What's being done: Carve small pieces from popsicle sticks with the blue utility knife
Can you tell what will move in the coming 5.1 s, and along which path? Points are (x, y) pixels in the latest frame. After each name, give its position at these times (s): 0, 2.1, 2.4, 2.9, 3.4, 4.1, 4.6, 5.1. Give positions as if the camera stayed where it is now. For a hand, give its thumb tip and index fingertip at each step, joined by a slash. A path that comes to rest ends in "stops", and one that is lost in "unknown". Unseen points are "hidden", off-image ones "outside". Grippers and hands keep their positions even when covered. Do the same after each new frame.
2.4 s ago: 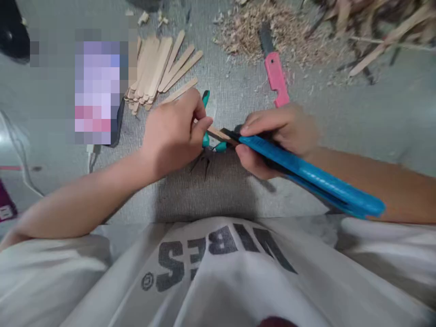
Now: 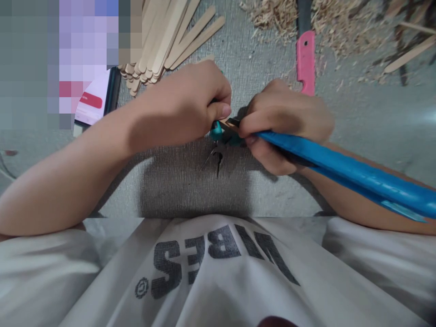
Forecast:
blue utility knife: (334, 166) (333, 148) (333, 152) (335, 156) (339, 163) (343, 146) (340, 146) (337, 166)
left hand: (242, 113)/(214, 129) (223, 110)/(207, 129) (223, 109)/(204, 125) (222, 108)/(210, 128) (224, 110)/(206, 128) (226, 111)/(210, 128) stops
right hand: (248, 138)/(234, 142) (248, 130)/(231, 131) (248, 134)/(238, 136) (253, 133)/(245, 140) (254, 136)/(244, 142) (262, 132)/(252, 133) (254, 135)/(248, 139) (253, 142)/(246, 143)

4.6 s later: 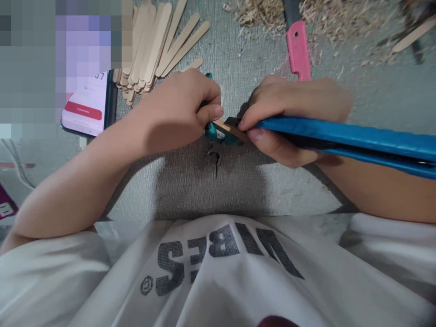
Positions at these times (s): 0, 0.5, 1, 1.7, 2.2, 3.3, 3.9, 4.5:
blue utility knife: (335, 138) (334, 159) (332, 164) (301, 175) (305, 163) (338, 147) (318, 140) (317, 136)
wooden popsicle stick: (227, 129) (224, 127) (224, 127) (226, 119) (226, 90) (286, 217) (263, 186) (275, 174)
left hand: (219, 110)/(207, 129) (220, 111)/(206, 130) (218, 114)/(204, 128) (232, 116)/(209, 123) (215, 67)/(185, 107) (254, 202)/(248, 210) (241, 173)/(238, 183) (240, 172)/(241, 182)
right hand: (248, 133)/(242, 138) (248, 140)/(240, 142) (245, 141)/(238, 146) (236, 140)/(228, 142) (242, 145)/(239, 122) (276, 134)/(244, 104) (243, 129)/(250, 125) (245, 128)/(251, 118)

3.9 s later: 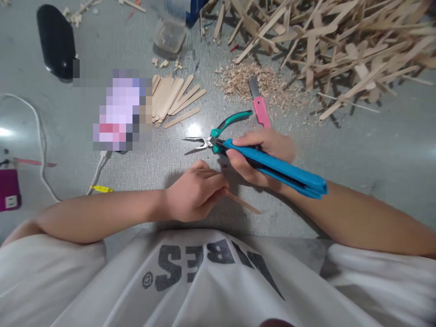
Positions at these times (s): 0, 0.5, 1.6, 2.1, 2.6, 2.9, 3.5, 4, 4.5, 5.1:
blue utility knife: (274, 168) (272, 165) (265, 142) (274, 134) (277, 132) (275, 109) (238, 169) (239, 189) (239, 197) (241, 175)
wooden popsicle stick: (241, 202) (248, 191) (217, 137) (237, 168) (237, 162) (212, 136) (212, 126) (235, 149) (218, 148) (222, 145)
left hand: (225, 189)/(223, 198) (224, 188)/(224, 196) (202, 153)/(205, 174) (217, 178)/(214, 188) (215, 173)/(219, 184) (206, 153)/(212, 161) (212, 139)/(211, 150) (222, 162)/(224, 165) (218, 169)/(223, 149) (221, 166)/(221, 161)
right hand: (226, 155)/(231, 153) (227, 155)/(232, 148) (237, 145)/(249, 110) (252, 140)/(264, 99) (264, 127)/(275, 88) (259, 149)/(311, 83) (224, 188)/(245, 143) (224, 174)/(217, 169) (222, 169)/(222, 180) (237, 171)/(244, 188)

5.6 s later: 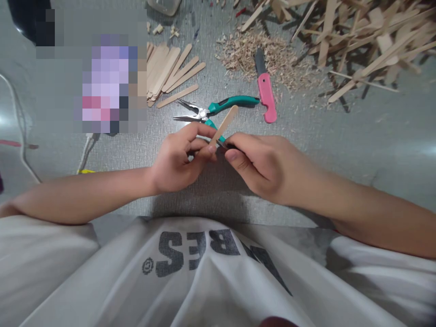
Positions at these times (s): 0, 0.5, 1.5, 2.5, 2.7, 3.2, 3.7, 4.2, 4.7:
blue utility knife: (229, 147) (227, 150) (231, 166) (227, 168) stops
wooden popsicle stick: (223, 126) (229, 127) (211, 163) (220, 159) (221, 158) (222, 158) (222, 159) (222, 166) (221, 164)
left hand: (218, 149)/(217, 140) (222, 147)/(210, 151) (211, 176)/(214, 152) (221, 178)/(222, 146) (224, 180)/(222, 147) (228, 176)/(220, 150) (224, 172)/(223, 144) (224, 170)/(220, 148) (223, 167)/(218, 148)
right hand: (223, 153)/(230, 162) (222, 155)/(225, 163) (231, 174)/(240, 180) (229, 173)/(234, 172) (227, 173)/(234, 172) (227, 174)/(235, 178) (232, 173)/(240, 173) (242, 173)/(240, 174) (235, 174)/(236, 175)

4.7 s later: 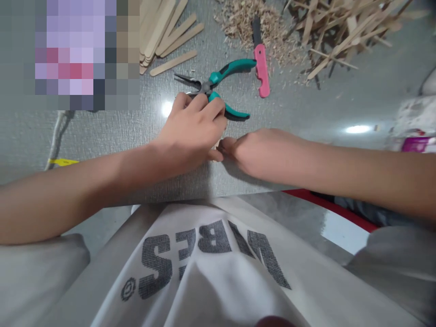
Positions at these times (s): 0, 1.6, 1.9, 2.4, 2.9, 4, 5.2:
wooden popsicle stick: (217, 144) (216, 145) (216, 144) (216, 141) (217, 142) (218, 143) (224, 132)
left hand: (221, 146)/(212, 128) (215, 149)/(213, 130) (218, 146)/(214, 131) (213, 148)/(212, 129) (210, 154)/(214, 129) (211, 157)/(214, 128) (221, 156)/(226, 123)

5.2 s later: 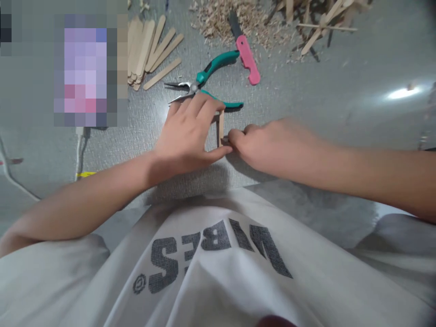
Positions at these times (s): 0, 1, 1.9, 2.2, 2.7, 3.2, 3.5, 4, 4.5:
blue utility knife: (226, 141) (241, 125) (239, 148) (242, 149) (249, 154) (249, 158) (249, 157) (245, 149) (248, 147)
wooden popsicle stick: (221, 127) (187, 77) (210, 95) (212, 95) (208, 99) (208, 103) (209, 101) (213, 94) (215, 93)
left hand: (223, 151)/(222, 118) (210, 97)/(194, 87) (209, 116)/(211, 117) (211, 112)/(207, 122) (211, 119)/(207, 120) (213, 121)/(206, 130) (219, 121)/(208, 130) (216, 113)/(209, 116) (225, 114)/(204, 124)
right hand: (246, 143)/(240, 145) (226, 84)/(219, 118) (211, 119)/(236, 129) (211, 120)/(237, 128) (207, 117)/(234, 127) (206, 124)/(234, 129) (206, 122)/(234, 128) (208, 116)/(234, 129) (210, 114)/(234, 131)

